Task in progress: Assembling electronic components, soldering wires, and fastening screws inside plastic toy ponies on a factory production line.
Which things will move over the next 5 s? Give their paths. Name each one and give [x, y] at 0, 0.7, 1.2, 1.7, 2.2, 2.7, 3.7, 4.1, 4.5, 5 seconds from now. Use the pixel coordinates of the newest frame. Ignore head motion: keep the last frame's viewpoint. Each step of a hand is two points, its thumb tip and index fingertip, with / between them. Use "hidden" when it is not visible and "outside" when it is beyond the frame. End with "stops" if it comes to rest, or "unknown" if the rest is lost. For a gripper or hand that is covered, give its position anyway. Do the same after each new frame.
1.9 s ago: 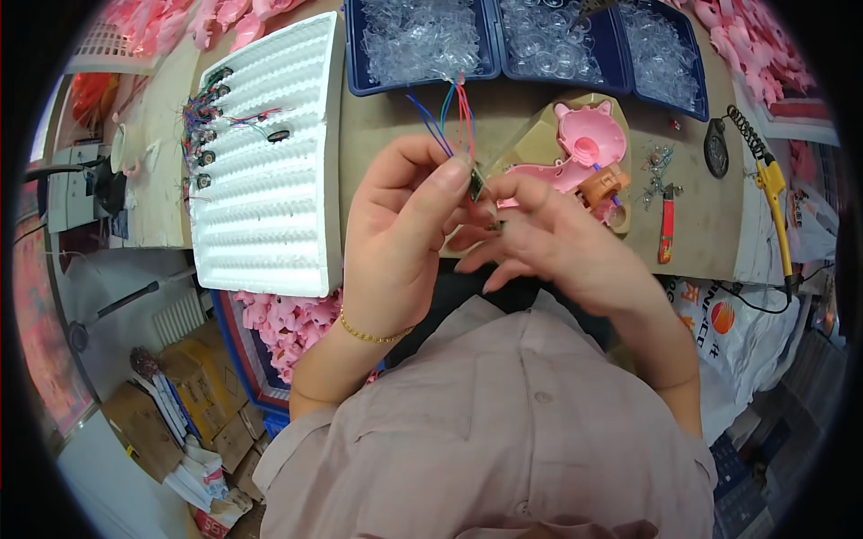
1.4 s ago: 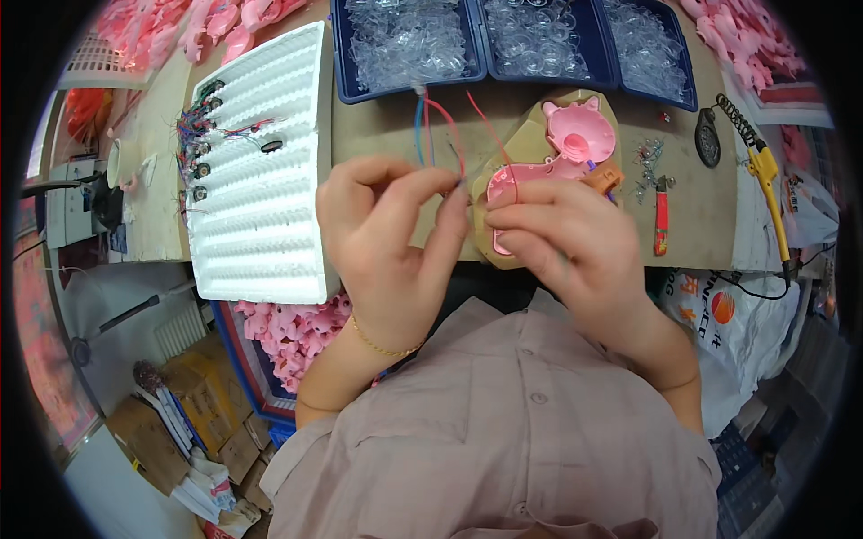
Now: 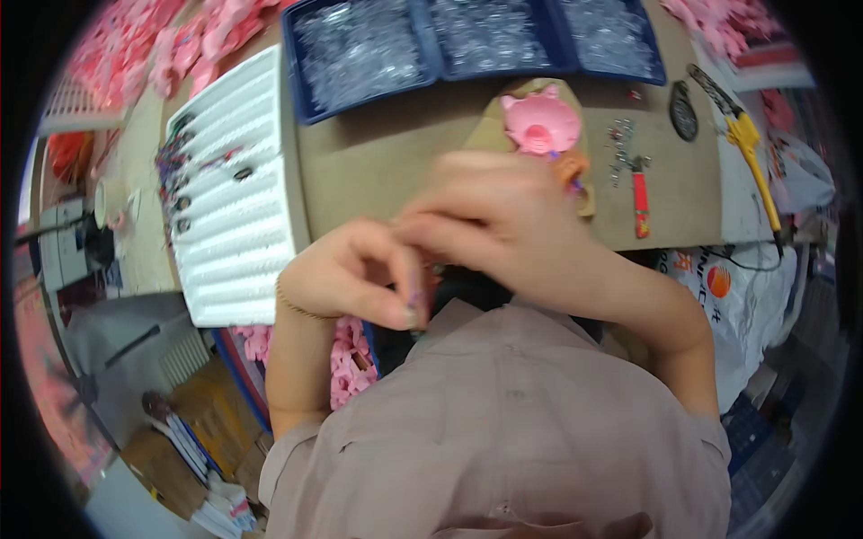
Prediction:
wire harness with circuit board, LEDs and speaker: [415, 303] [436, 192] [438, 196] [464, 226] [464, 240] [471, 236] [476, 234] [463, 226] [489, 222] [488, 226]
orange motor gearbox: [569, 171] [569, 171] [538, 175] [537, 173] stops
yellow soldering iron: [744, 137] [744, 137] [744, 137] [744, 137] [733, 228] [592, 308] [606, 298] [643, 277] [647, 274] [621, 278]
pink pony shell half, open: [539, 146] [539, 146] [528, 167] [519, 167] stops
tan holding jig: [506, 141] [506, 141] [520, 177] stops
left hand: [396, 321]/[394, 304] [460, 185]/[457, 174] [460, 200]/[455, 191] [482, 232]/[478, 225] [491, 231]/[487, 224] [495, 225]/[490, 223] [495, 226]/[492, 224] [488, 218]/[486, 204] [505, 221]/[502, 212] [509, 223]/[503, 217]
right hand: [423, 216]/[418, 212] [574, 164]/[603, 112] [559, 163]/[577, 107] [757, 152]/[773, 137] [750, 248]/[763, 226] [595, 350]/[613, 323] [634, 338]/[614, 281] [648, 338]/[683, 282] [646, 352]/[691, 288] [636, 344]/[672, 277]

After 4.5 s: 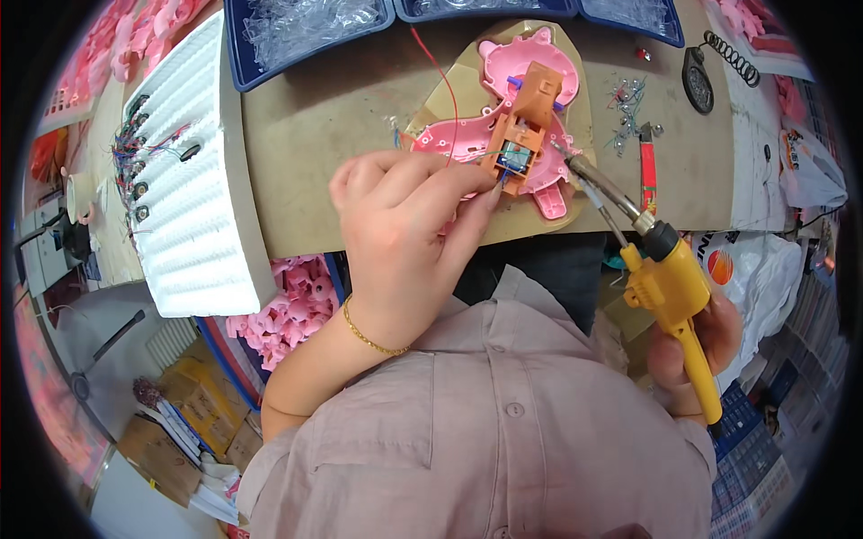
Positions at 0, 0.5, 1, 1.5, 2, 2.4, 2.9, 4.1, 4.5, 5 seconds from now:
wire harness with circuit board, LEDs and speaker: [461, 197] [461, 202] [459, 205] [460, 206] [466, 203] [493, 196] [451, 170] [460, 165] [459, 167] [476, 213]
yellow soldering iron: [669, 283] [636, 289] [636, 284] [630, 280] [658, 275] [690, 263] [662, 281] [627, 293] [648, 286] [700, 250]
left hand: [483, 196]/[478, 185] [488, 198]/[480, 190] [486, 195]/[476, 191] [488, 193]/[478, 189] [494, 195]/[484, 188] [478, 197]/[475, 156] [499, 200]/[498, 187] [499, 203]/[496, 193] [497, 202]/[494, 192] [414, 134]/[398, 63]
right hand: [650, 364]/[711, 294] [640, 357]/[694, 284] [621, 354]/[690, 300] [632, 340]/[660, 258] [642, 372]/[705, 293] [684, 351]/[722, 275] [648, 353]/[705, 291] [646, 386]/[689, 316] [641, 375]/[680, 292] [697, 309]/[727, 258]

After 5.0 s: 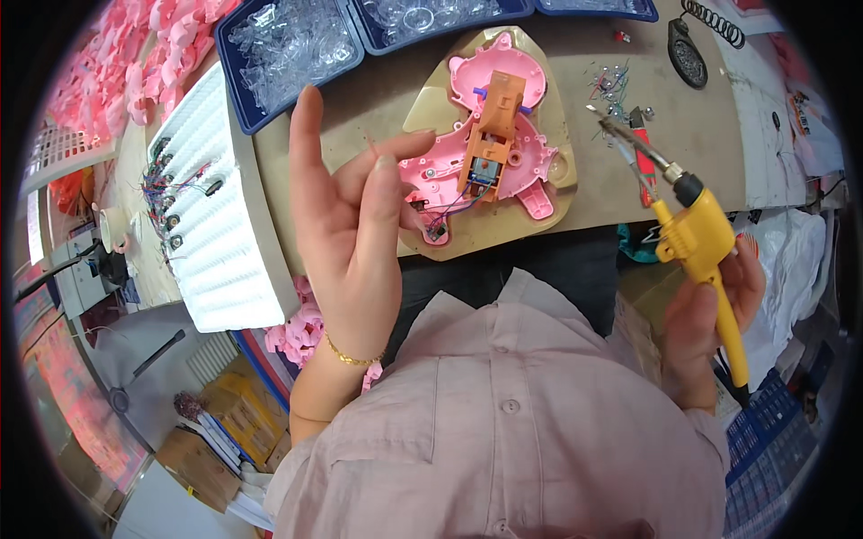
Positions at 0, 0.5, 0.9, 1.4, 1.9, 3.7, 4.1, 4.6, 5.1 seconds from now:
wire harness with circuit board, LEDs and speaker: [431, 226] [425, 243] hidden hidden hidden [382, 128] [403, 179] [412, 135] [419, 158]
orange motor gearbox: [492, 136] [473, 165] [454, 154] [453, 148] [453, 148] [498, 118] [472, 164] [441, 220] [441, 220]
yellow soldering iron: [700, 234] [720, 212] [674, 235] [623, 257] [635, 254] [758, 74] stops
left hand: [365, 168]/[347, 108] [439, 142]/[438, 127] [477, 183]/[474, 172] unknown
right hand: [700, 299]/[731, 240] [734, 256]/[751, 214] [687, 341]/[720, 241] [625, 337]/[666, 251] [642, 340]/[679, 238] [570, 102]/[562, 79] [415, 191]/[362, 133] [441, 202]/[423, 183] [443, 183]/[435, 168]

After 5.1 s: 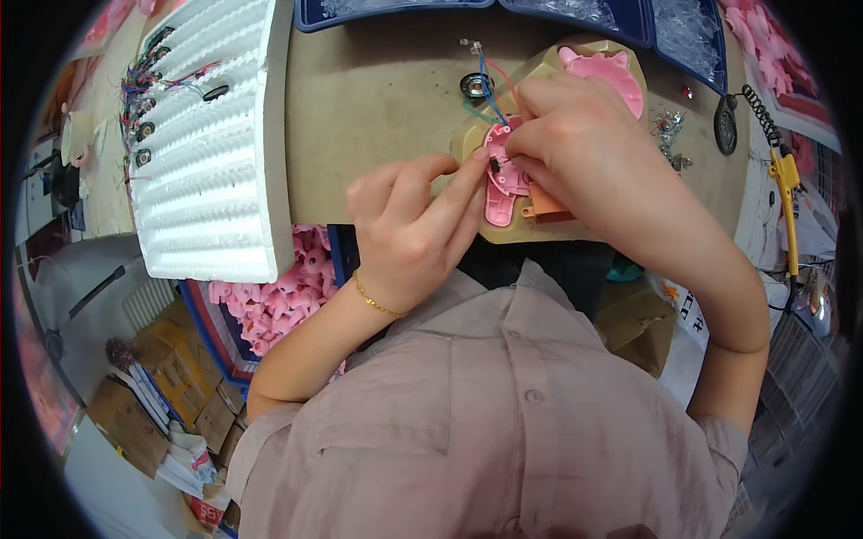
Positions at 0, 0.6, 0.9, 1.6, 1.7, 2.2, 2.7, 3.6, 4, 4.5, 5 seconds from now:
wire harness with circuit board, LEDs and speaker: [500, 128] [496, 124] [516, 136] [544, 131] [551, 130] [538, 139] [545, 135] [531, 136] [541, 127] [555, 123] [558, 118]
orange motor gearbox: [547, 202] [547, 202] [547, 202] [556, 227] stops
left hand: [469, 195]/[483, 158] [465, 217]/[484, 160] [457, 213]/[480, 153] [553, 113]/[545, 109] [563, 119]/[549, 114] [588, 82]/[568, 58] [497, 42]/[500, 50] [533, 114]/[532, 75] [537, 128]/[542, 95] [548, 120]/[543, 105] [564, 115]/[554, 100]
right hand: [530, 163]/[527, 146] [505, 150]/[493, 104] [600, 95]/[596, 53] [599, 261]/[604, 245] [622, 217]/[625, 194] [602, 78]/[601, 60] [612, 216]/[620, 203] [571, 157]/[571, 149] [559, 154]/[564, 144] [559, 158]/[556, 142] [563, 151]/[559, 138]

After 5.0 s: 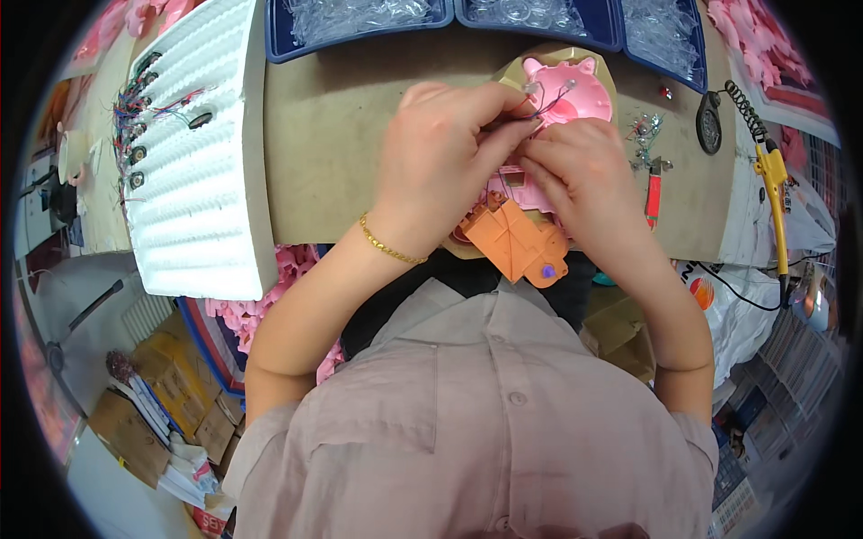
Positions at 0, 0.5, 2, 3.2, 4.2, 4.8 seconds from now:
wire harness with circuit board, LEDs and speaker: [523, 132] [512, 111] [483, 121] [533, 162] [529, 166] [524, 171]
orange motor gearbox: [515, 243] [507, 241] [531, 177] [522, 169] stops
left hand: [526, 130]/[516, 115] [523, 100]/[496, 94] [511, 215]/[535, 171] [491, 197]/[521, 167] [495, 222]/[513, 175] [495, 226]/[511, 181]
right hand: [531, 164]/[526, 151] [518, 275]/[547, 211] [578, 207]/[585, 153] [568, 107]/[561, 67] [569, 119]/[570, 98] [572, 130]/[569, 109]

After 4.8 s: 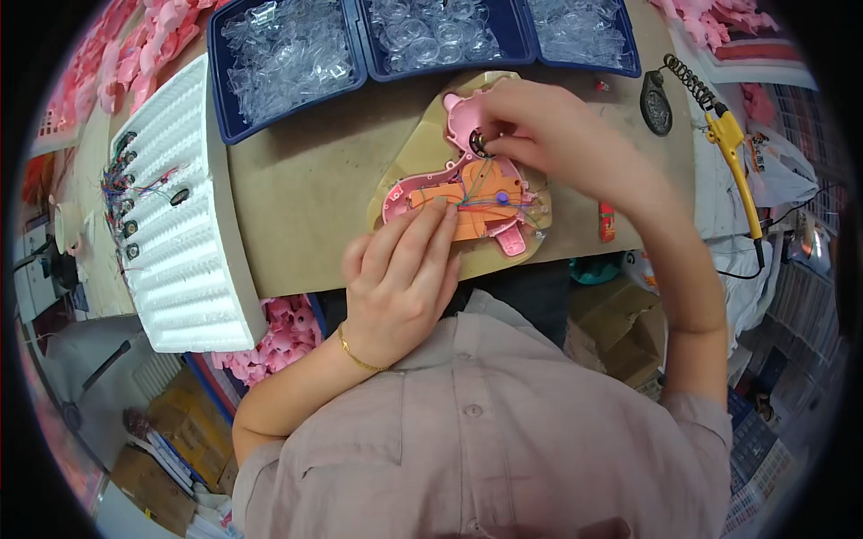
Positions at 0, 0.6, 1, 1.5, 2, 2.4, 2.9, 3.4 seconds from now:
wire harness with circuit board, LEDs and speaker: [461, 201] [498, 199] [501, 201] [499, 194] [457, 204] [458, 200] [440, 202] [438, 202]
left hand: [444, 257]/[448, 214] [500, 228]/[501, 204] [500, 234]/[506, 213] [510, 234]/[508, 218] [444, 251]/[454, 218] [467, 246]/[487, 223] [487, 279]/[486, 237] [488, 285]/[481, 242]
right hand: [501, 152]/[495, 133] [545, 253]/[531, 225] [554, 267]/[548, 236] [558, 217]/[550, 196] [546, 208]/[549, 195] [534, 265]/[539, 252] [536, 202]/[533, 190] [532, 198]/[531, 186]

